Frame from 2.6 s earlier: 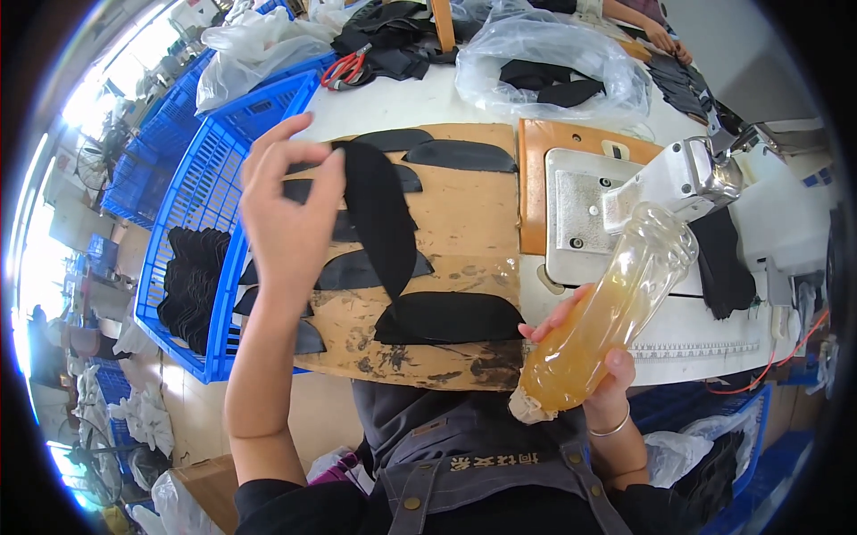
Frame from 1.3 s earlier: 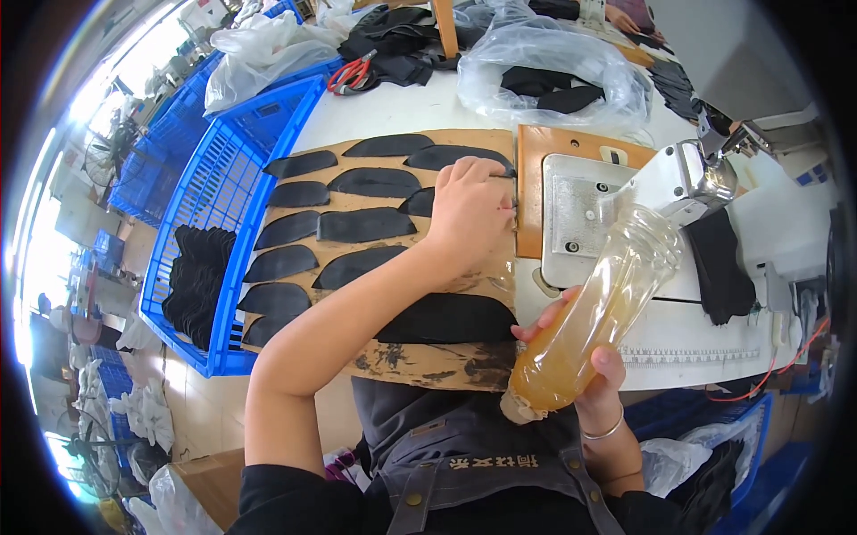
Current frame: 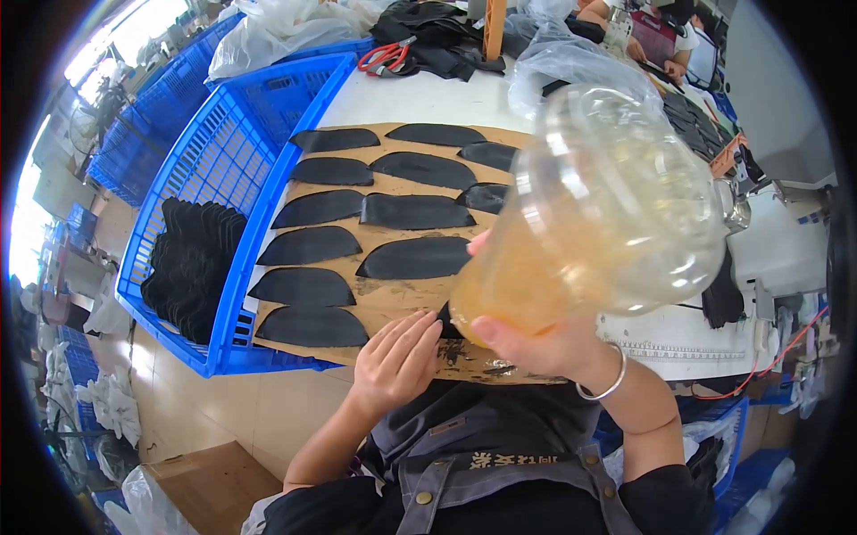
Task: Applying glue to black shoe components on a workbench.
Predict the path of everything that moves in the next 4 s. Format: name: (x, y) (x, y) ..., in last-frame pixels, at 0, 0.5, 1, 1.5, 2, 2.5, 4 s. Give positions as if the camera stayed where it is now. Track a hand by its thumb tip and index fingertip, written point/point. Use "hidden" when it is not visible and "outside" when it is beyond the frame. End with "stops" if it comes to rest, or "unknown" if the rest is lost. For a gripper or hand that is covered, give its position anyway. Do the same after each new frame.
clear bottle of amber glue: (578, 227) (532, 252) (698, 272) (605, 339) (687, 311) (677, 305) (649, 323)
black curved shoe piece: (503, 311) (503, 311) (503, 311) (503, 311) (503, 311) (533, 319) (472, 277)
left hand: (428, 342)/(434, 325) (431, 348)/(437, 324) (429, 347)/(437, 322) (425, 350)/(431, 328) (526, 353)/(540, 308) (548, 346)/(563, 312) (479, 265)/(463, 254)
right hand: (475, 332)/(483, 246) (452, 329)/(456, 268) (634, 305)/(669, 237) (541, 355)/(559, 273) (704, 325)/(688, 277) (693, 323)/(670, 273) (653, 362)/(613, 301)

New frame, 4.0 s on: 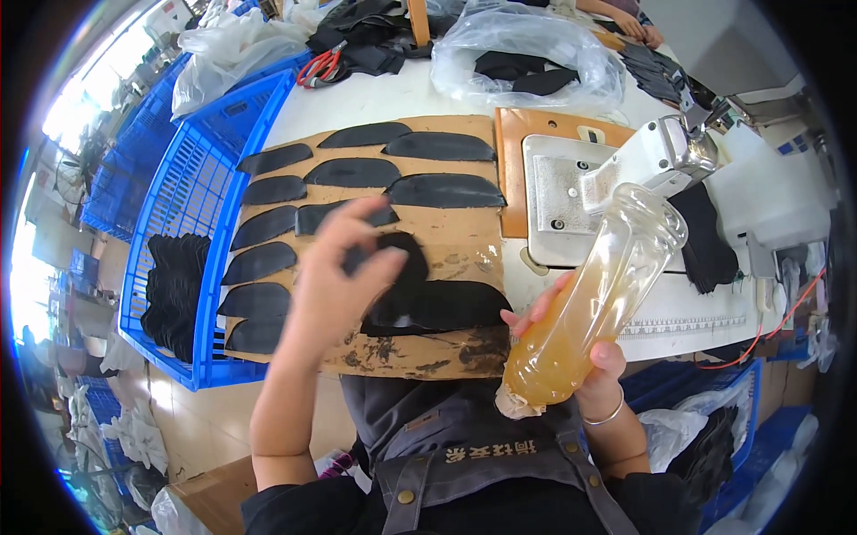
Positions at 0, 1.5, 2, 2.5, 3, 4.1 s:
clear bottle of amber glue: (596, 301) (650, 296) (509, 212) (407, 278) (563, 240) (685, 271)
black curved shoe piece: (399, 272) (458, 236) stops
left hand: (393, 260)/(375, 252) (408, 255)/(398, 227) (386, 339)/(376, 321) (389, 356)/(384, 344) (390, 352)/(384, 341) (388, 363)/(357, 346)
right hand: (600, 348)/(554, 279) (666, 335)/(628, 256) (451, 283)/(471, 177) (349, 353)/(342, 291) (479, 316)/(481, 241) (694, 287)/(681, 229)

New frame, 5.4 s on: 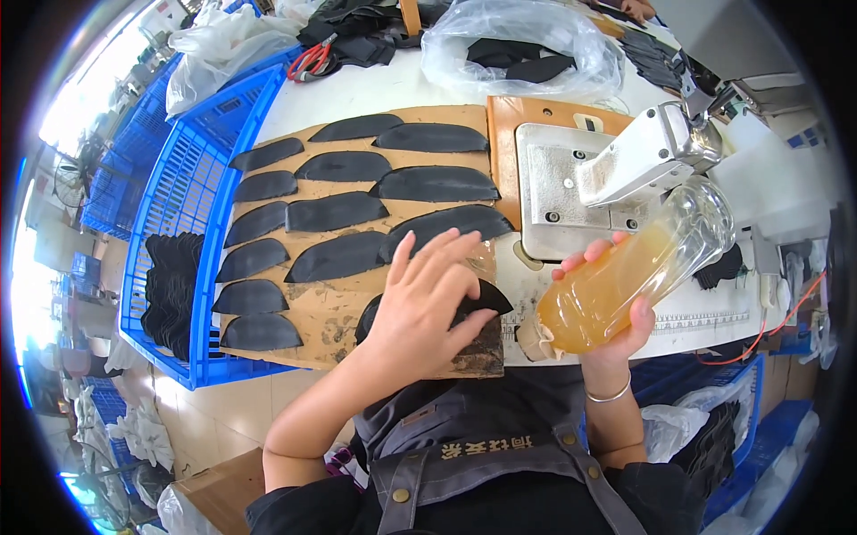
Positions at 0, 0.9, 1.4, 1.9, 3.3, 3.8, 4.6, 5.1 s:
clear bottle of amber glue: (633, 272) (566, 276) (567, 271) (588, 273) (596, 242) (524, 279) (636, 268) (634, 273)
black curved shoe piece: (475, 300) (202, 145) (287, 151) (270, 159) stops
black curved shoe piece: hidden (408, 312) (408, 312) (408, 312) (408, 312) (408, 312) (408, 312) (481, 301)
left hand: (481, 317)/(467, 294) (212, 141)/(203, 139) (289, 137)/(274, 156) (274, 197)/(260, 155) (362, 350)/(363, 339) (360, 356)/(361, 340) (482, 331)/(489, 280) (488, 336)/(469, 302)
right hand: (653, 298)/(617, 230) (571, 326)/(534, 255) (574, 320)/(537, 255) (589, 326)/(550, 244) (513, 291)/(542, 211) (456, 340)/(453, 262) (665, 283)/(626, 230) (649, 300)/(620, 231)

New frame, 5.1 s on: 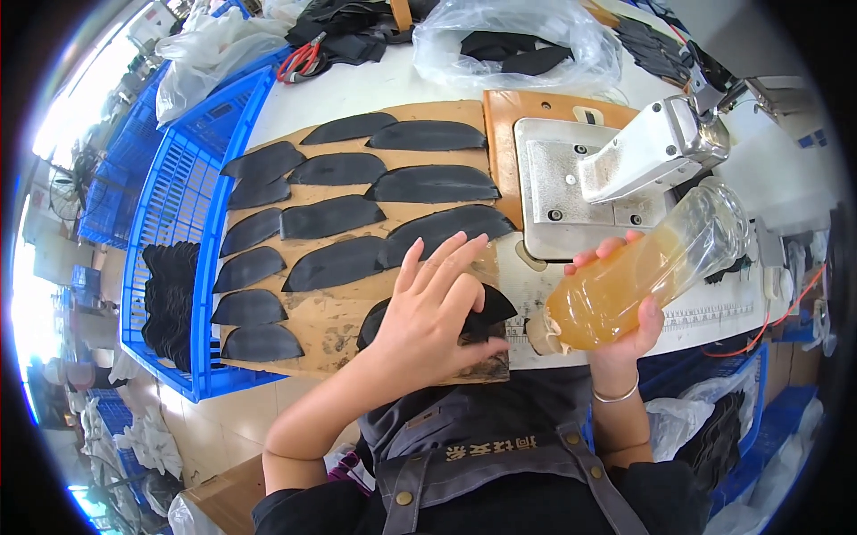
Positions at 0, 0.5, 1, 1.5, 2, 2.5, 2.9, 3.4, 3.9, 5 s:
clear bottle of amber glue: (641, 272) (638, 272) (631, 273) (633, 269) (514, 264) (343, 287) (608, 228) (356, 341) (679, 270) (644, 271)
black curved shoe piece: (485, 305) (386, 286) (201, 201) (270, 199) (255, 211) stops
black curved shoe piece: hidden (452, 308) (452, 308) (452, 308) (452, 308) (452, 308) (452, 308) (452, 308) (452, 308) (468, 299)
left hand: (493, 339)/(473, 306) (391, 302)/(376, 282) (210, 195)/(196, 193) (262, 190)/(242, 192) (372, 354)/(365, 336) (370, 366)/(369, 352) (370, 351)/(370, 343) (379, 365)/(369, 337) (396, 353)/(377, 334) (454, 308)/(450, 284)
right hand: (657, 300)/(626, 228) (655, 297)/(626, 229) (649, 300)/(620, 229) (649, 298)/(623, 229) (435, 363)/(454, 218) (342, 369)/(327, 266) (541, 289)/(573, 215) (364, 390)/(355, 292) (681, 286)/(681, 222) (664, 316)/(630, 226)

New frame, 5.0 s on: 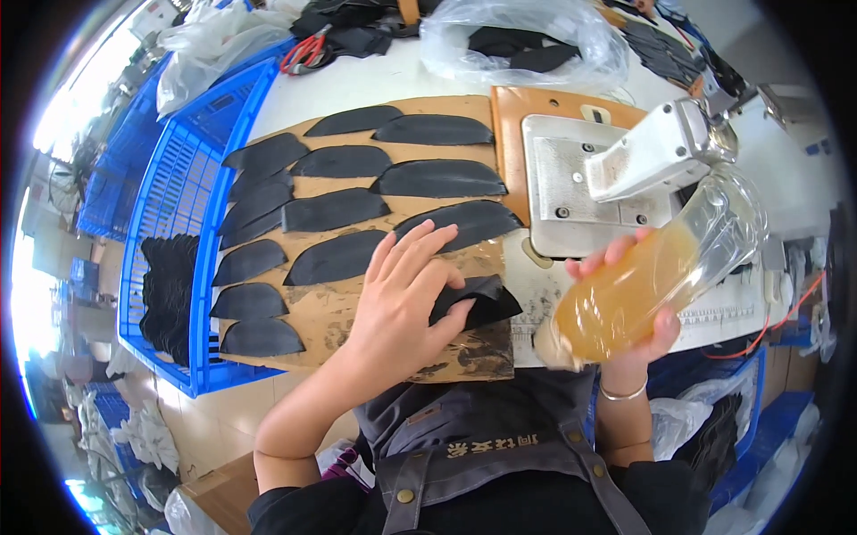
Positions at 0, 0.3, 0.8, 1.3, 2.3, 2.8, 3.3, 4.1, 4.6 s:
clear bottle of amber glue: (652, 272) (573, 283) (581, 269) (605, 278) (353, 307) (632, 272) (596, 259) (652, 263) (646, 274)
black curved shoe piece: (471, 297) (457, 297) (188, 248) (257, 239) (241, 252) stops
left hand: (458, 306)/(454, 281) (457, 296)/(440, 287) (197, 243)/(186, 254) (241, 241)/(214, 229) (384, 361)/(375, 342) (381, 349)/(372, 343) (379, 351)/(369, 345) (485, 333)/(489, 279) (475, 317)/(473, 277)
right hand: (671, 317)/(637, 226) (579, 356)/(528, 256) (599, 315)/(558, 240) (622, 322)/(579, 239) (345, 365)/(344, 259) (531, 313)/(577, 213) (504, 319)/(517, 243) (671, 277)/(644, 221) (660, 316)/(624, 231)

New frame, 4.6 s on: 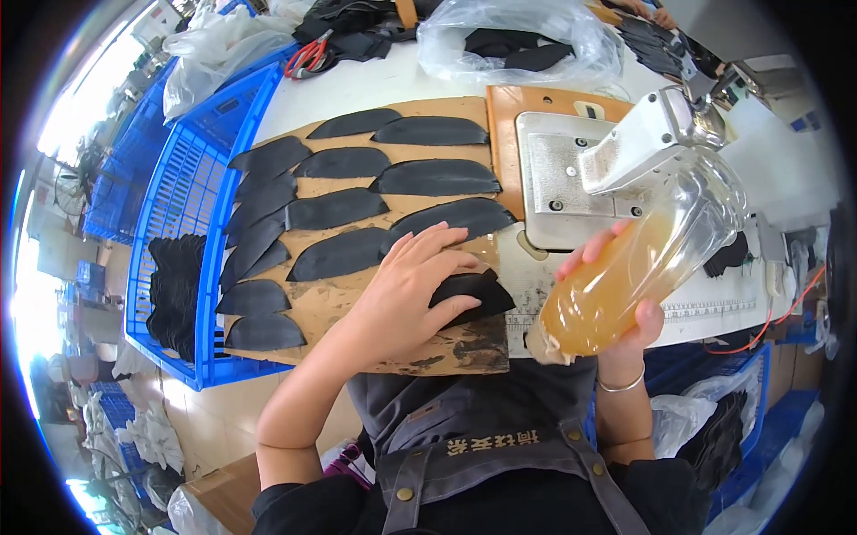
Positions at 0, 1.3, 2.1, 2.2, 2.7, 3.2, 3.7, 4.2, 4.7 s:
clear bottle of amber glue: (639, 261) (558, 263) (565, 263) (564, 263) (472, 247) (314, 288) (615, 244) (515, 305) (656, 252)
black curved shoe piece: (465, 290) (268, 267) (261, 267) (266, 272) (253, 274) stops
left hand: (472, 306)/(470, 268) (260, 279)/(252, 282) (255, 283)/(253, 269) (245, 281)/(243, 261) (374, 347)/(370, 326) (373, 353)/(372, 340) (367, 347)/(370, 334) (365, 348)/(368, 334) (455, 334)/(441, 289)
right hand: (653, 302)/(616, 220) (583, 294)/(533, 233) (590, 301)/(538, 234) (588, 301)/(536, 234) (399, 336)/(417, 215) (353, 346)/(327, 268) (517, 287)/(555, 211) (447, 361)/(458, 255) (682, 261)/(654, 214)

